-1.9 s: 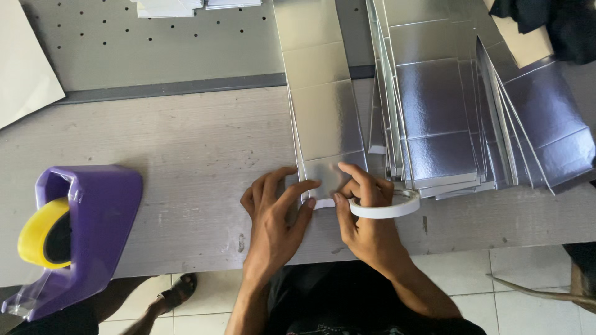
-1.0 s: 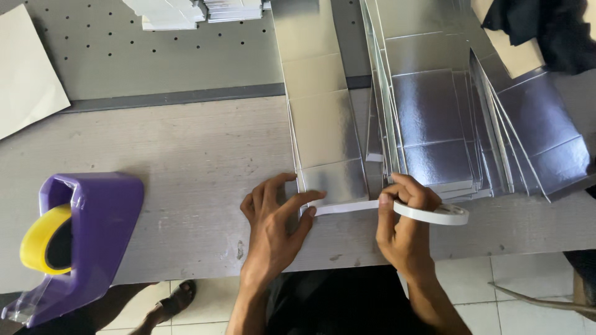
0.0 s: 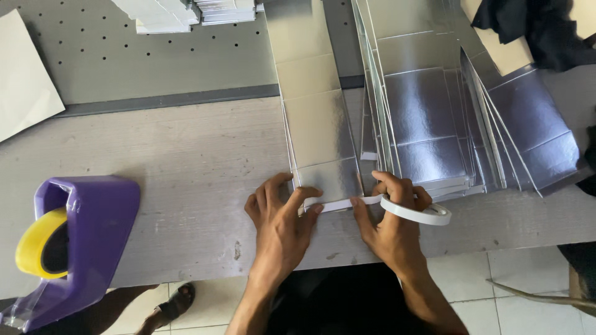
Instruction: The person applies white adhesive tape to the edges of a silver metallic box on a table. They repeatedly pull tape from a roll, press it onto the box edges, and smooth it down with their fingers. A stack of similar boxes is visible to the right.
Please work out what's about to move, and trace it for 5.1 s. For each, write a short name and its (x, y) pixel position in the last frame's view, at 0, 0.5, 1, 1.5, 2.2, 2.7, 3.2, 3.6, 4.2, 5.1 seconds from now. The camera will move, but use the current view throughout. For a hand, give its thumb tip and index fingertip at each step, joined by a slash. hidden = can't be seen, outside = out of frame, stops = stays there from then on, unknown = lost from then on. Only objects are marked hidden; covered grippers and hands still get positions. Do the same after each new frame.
white tape roll: (416, 209) (418, 211) (468, 266) (456, 231) (436, 210) (536, 198) (433, 236) (392, 251) (375, 209) (373, 208)
flat silver box blank: (312, 94) (312, 94) (312, 94) (316, 96) (333, 117) (428, 82) (423, 76) stops
left hand: (318, 205)/(319, 194) (354, 200)/(362, 161) (363, 194)/(361, 155) (357, 213)/(364, 179) (395, 242)/(403, 226) (329, 215)/(328, 200) (373, 240)/(366, 235) (332, 234)/(325, 235) (287, 217)/(311, 201) (305, 217)/(319, 203)
right hand: (354, 199)/(374, 176) (376, 200)/(376, 181) (408, 256)/(408, 263) (406, 228)/(406, 220) (398, 218)/(391, 217) (476, 185)/(479, 183) (394, 264)/(374, 214) (334, 248)/(355, 214) (332, 207)/(334, 180) (330, 208)/(331, 179)

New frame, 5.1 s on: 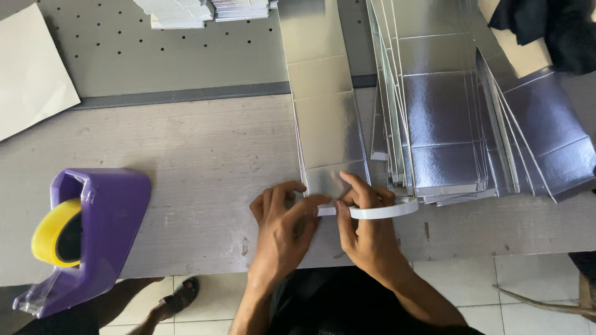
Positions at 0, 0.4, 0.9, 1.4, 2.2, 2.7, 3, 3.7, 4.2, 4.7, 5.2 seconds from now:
white tape roll: (384, 207) (396, 219) (437, 214) (432, 214) (427, 213) (511, 298) (461, 236) (539, 201) (466, 217) (374, 203) (367, 206)
flat silver box blank: (324, 97) (324, 97) (324, 97) (324, 97) (324, 97) (324, 97) (328, 94) (437, 72) stops
left hand: (314, 214)/(328, 200) (315, 215)/(331, 200) (314, 211)/(332, 200) (314, 214)/(332, 199) (379, 198)/(370, 158) (366, 197)/(368, 157) (361, 212)/(371, 168) (353, 225)/(354, 196) (332, 212)/(324, 182) (312, 220)/(322, 198) (314, 211)/(321, 197)
right hand: (340, 206)/(341, 177) (355, 218)/(359, 190) (369, 205)/(398, 178) (367, 200)/(388, 179) (382, 202)/(385, 181) (460, 264)/(481, 277) (407, 230)/(409, 221) (487, 188)/(476, 195) (409, 215)/(420, 184) (328, 203)/(332, 177) (324, 203)/(323, 178)

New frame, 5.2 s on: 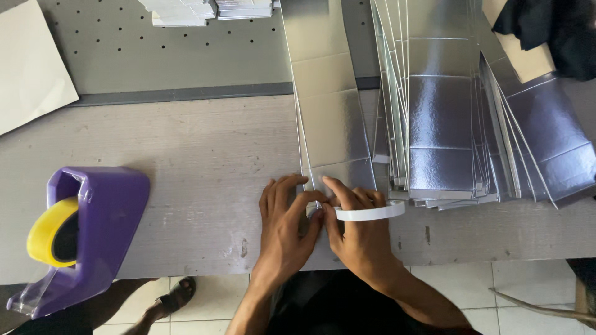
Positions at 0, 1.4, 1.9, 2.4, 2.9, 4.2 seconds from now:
white tape roll: (370, 209) (442, 217) (441, 215) (442, 214) (443, 215) (486, 297)
left hand: (316, 213)/(323, 199) (324, 211)/(330, 200) (347, 203)/(332, 198) (328, 202)/(330, 197) (343, 196)/(332, 191) (374, 201)/(372, 160)
right hand: (327, 206)/(325, 180) (374, 199)/(403, 182) (372, 198)/(401, 180) (373, 199)/(403, 179) (373, 198)/(404, 180) (429, 280)/(429, 288)

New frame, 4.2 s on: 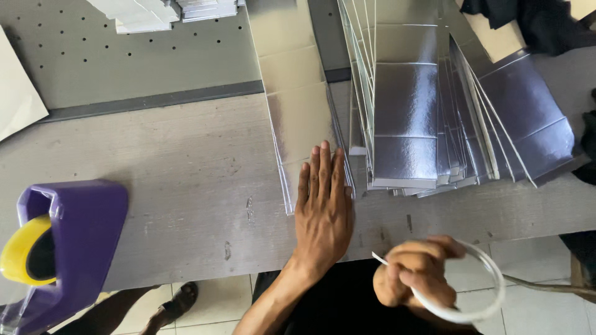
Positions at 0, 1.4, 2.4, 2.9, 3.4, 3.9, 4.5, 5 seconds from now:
white tape roll: (458, 281) (544, 186) (369, 201) (354, 200) (353, 200) (389, 211) (407, 215) (405, 214)
left hand: (347, 193)/(341, 152) (304, 215)/(283, 180) (261, 217)/(266, 191) (275, 215)/(291, 200) (289, 213)/(297, 201) (285, 215)/(300, 193) (283, 212)/(302, 193) (295, 213)/(303, 193)
right hand: (402, 268)/(404, 276) (470, 168)/(485, 156) (323, 204)/(332, 169) (311, 202)/(305, 177) (310, 204)/(307, 173) (341, 211)/(354, 175) (341, 199)/(371, 175) (340, 199)/(366, 176)

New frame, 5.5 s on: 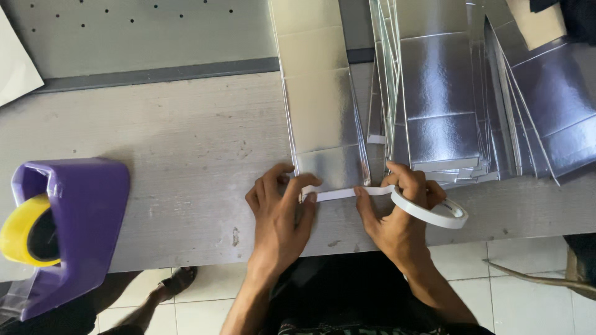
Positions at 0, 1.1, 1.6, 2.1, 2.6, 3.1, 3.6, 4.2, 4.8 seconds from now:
white tape roll: (429, 207) (431, 204) (483, 274) (453, 217) (531, 210) (543, 215) (365, 190) (362, 193) (414, 199)
flat silver box blank: (318, 73) (318, 73) (318, 73) (316, 75) (393, 74) (446, 44) stops
left hand: (313, 196)/(317, 183) (361, 186)/(362, 141) (356, 184)/(361, 141) (369, 207)/(372, 169) (384, 243)/(386, 220) (306, 198)/(319, 183) (294, 197)/(309, 183) (306, 198)/(313, 186) (310, 198)/(320, 182)
right hand: (358, 188)/(387, 164) (386, 191)/(386, 171) (430, 259)/(441, 270) (400, 228)/(393, 211) (481, 203)/(468, 207) (470, 196)/(488, 171) (320, 191)/(319, 163) (317, 190)/(316, 160) (360, 197)/(371, 163)

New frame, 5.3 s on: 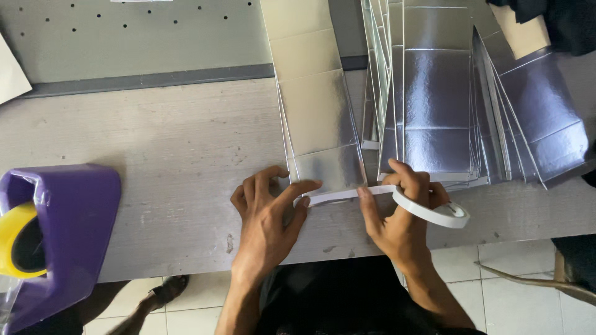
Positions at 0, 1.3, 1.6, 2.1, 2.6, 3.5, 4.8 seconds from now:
white tape roll: (430, 207) (432, 203) (435, 204) (434, 205) (485, 254) (462, 219) (568, 201)
flat silver box blank: (311, 78) (311, 78) (311, 78) (311, 78) (311, 78) (320, 79) (450, 45)
left hand: (307, 204)/(317, 186) (319, 214)/(317, 190) (347, 194)/(360, 155) (370, 190)/(366, 140) (371, 191)/(371, 148) (367, 207)/(372, 183) (367, 220)/(370, 202)
right hand: (363, 188)/(391, 162) (372, 185)/(387, 163) (385, 184)/(389, 164) (384, 185)/(387, 165) (420, 238)/(419, 242) (402, 225)/(404, 211) (476, 175)/(502, 165)

